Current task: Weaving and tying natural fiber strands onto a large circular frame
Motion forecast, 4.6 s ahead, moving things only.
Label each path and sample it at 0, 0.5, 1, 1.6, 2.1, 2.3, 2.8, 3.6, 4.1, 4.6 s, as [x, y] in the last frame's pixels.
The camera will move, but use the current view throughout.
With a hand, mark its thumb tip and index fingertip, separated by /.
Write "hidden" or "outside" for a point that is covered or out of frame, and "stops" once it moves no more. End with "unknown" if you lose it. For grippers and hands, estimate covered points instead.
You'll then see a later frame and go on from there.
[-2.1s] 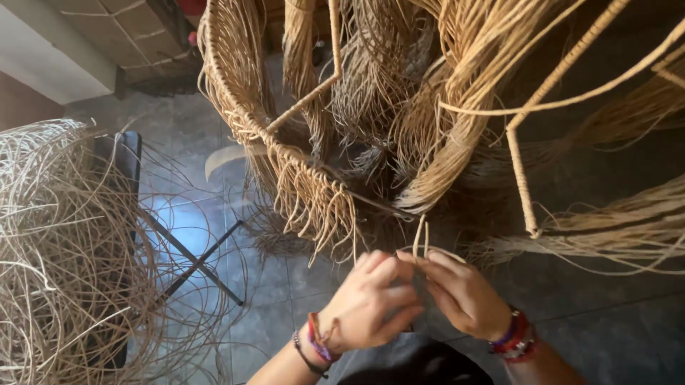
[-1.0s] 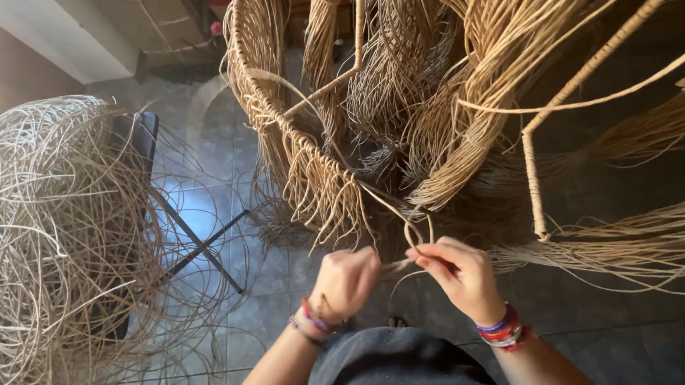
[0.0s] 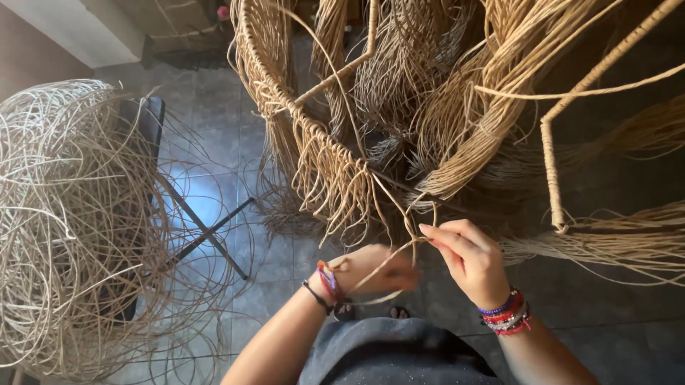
tan fiber strand: [413, 237] [413, 239] [413, 232] [401, 231] [397, 230] [390, 225] [390, 210] [396, 196] [401, 198] [394, 208]
left hand: [417, 285]/[414, 288] [418, 262]/[411, 272] [417, 261]/[412, 271] [410, 247]/[404, 259] [392, 262]/[388, 262] [382, 258]/[386, 240] [361, 184]/[380, 209] [342, 118]/[355, 155] [335, 110]/[355, 147] [379, 235]/[392, 255]
right hand: [433, 239]/[423, 230] [432, 236]/[422, 230] [431, 238]/[422, 233] [416, 237]/[409, 232] [409, 235]/[399, 229] [406, 236]/[398, 229] [406, 236]/[401, 224] [413, 243]/[404, 235] [418, 249]/[409, 242] [395, 266]/[392, 244]

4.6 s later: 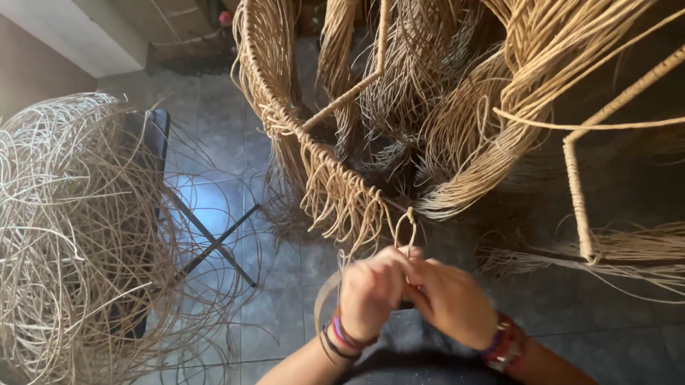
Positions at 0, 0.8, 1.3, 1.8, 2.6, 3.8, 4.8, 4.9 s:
tan fiber strand: [405, 233] [369, 214] [354, 210] hidden hidden hidden hidden hidden
tan fiber strand: hidden hidden hidden hidden hidden [7, 240] [95, 227] [103, 213]
left hand: [389, 259]/[403, 279] [369, 233]/[361, 244] [284, 257]/[304, 249] [52, 320]/[63, 306] outside [23, 244]/[38, 250] [102, 227]/[129, 235] [151, 227]/[163, 238]
right hand: [406, 286]/[401, 263] [440, 233]/[440, 224] [330, 285]/[310, 270] [103, 336]/[78, 322] [57, 216]/[28, 211] [76, 206]/[65, 213] [134, 223]/[145, 229] [120, 212]/[126, 217]

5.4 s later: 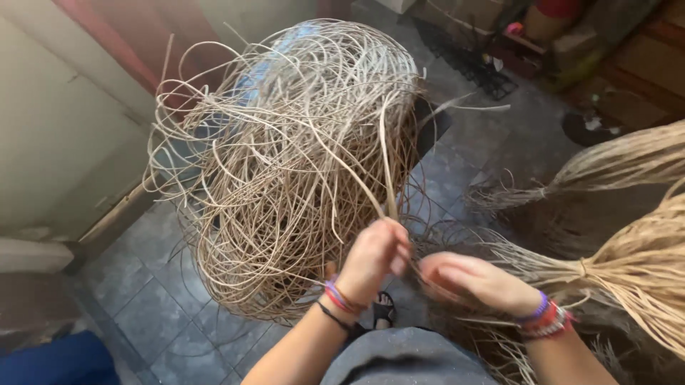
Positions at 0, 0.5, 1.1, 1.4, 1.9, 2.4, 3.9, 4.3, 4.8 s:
tan fiber strand: [385, 216] [413, 268] [372, 298] [348, 280] [373, 317] [419, 329] outside outside outside
left hand: [394, 226]/[406, 245] [397, 226]/[412, 230] [383, 356]/[401, 337] [358, 303]/[350, 319] [367, 294]/[393, 296] [386, 310]/[419, 316] [441, 369]/[447, 378] outside outside
right hand: [437, 270]/[439, 277] [434, 298]/[434, 321] [377, 319]/[373, 337] [376, 350]/[366, 338] [401, 358]/[408, 383] [437, 342]/[421, 342] outside outside outside

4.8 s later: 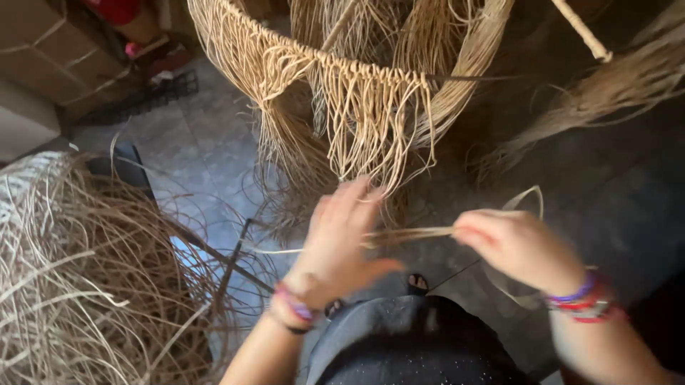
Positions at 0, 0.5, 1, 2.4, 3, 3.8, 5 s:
tan fiber strand: [417, 233] [449, 208] [442, 204] [491, 129] [449, 80] [522, 91] [484, 112]
left hand: [398, 264]/[382, 197] [420, 247]/[402, 207] [417, 230]/[400, 214] [475, 158]/[464, 119] [474, 117]/[466, 72] [528, 82]/[518, 87] [492, 142]/[497, 135]
right hand: [464, 236]/[464, 237] [503, 197]/[503, 203] [503, 192]/[505, 208] [532, 114]/[523, 112] [492, 80]/[484, 75] [514, 117]/[518, 116] [496, 121]/[490, 114]

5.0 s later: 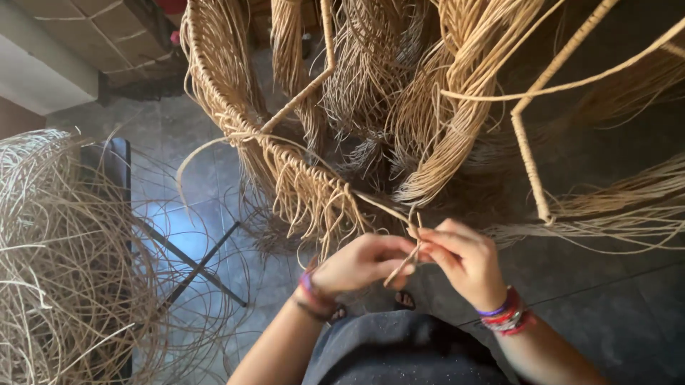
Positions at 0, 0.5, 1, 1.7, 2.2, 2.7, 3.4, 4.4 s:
left hand: [410, 266]/[421, 257] [421, 279]/[420, 294] [419, 260]/[430, 270] [406, 275]/[409, 284] [414, 275]/[417, 274] [413, 259]/[408, 270] [400, 263]/[403, 219] [385, 192]/[402, 198]

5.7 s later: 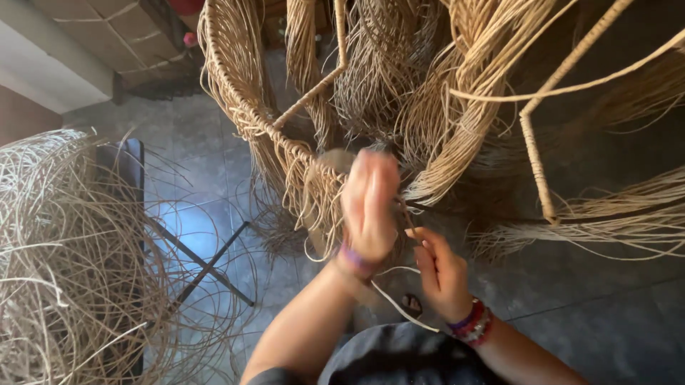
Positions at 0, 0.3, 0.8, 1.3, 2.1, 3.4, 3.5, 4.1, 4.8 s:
tan fiber strand: [407, 222] [405, 234] [363, 233] [26, 263] stops
tan fiber strand: hidden hidden hidden hidden hidden outside outside outside [33, 285]
left hand: [373, 187]/[387, 186] [369, 241]/[387, 271] [357, 241]/[366, 259] [298, 280]/[339, 257] [18, 367]/[32, 351] outside outside [53, 336]/[66, 317] [129, 282]/[140, 288]
right hand: [418, 253]/[413, 236] [410, 273]/[418, 269] [427, 232]/[430, 218] [377, 269]/[361, 249] [73, 360]/[55, 361] outside outside [4, 315]/[18, 327] [52, 273]/[69, 287]

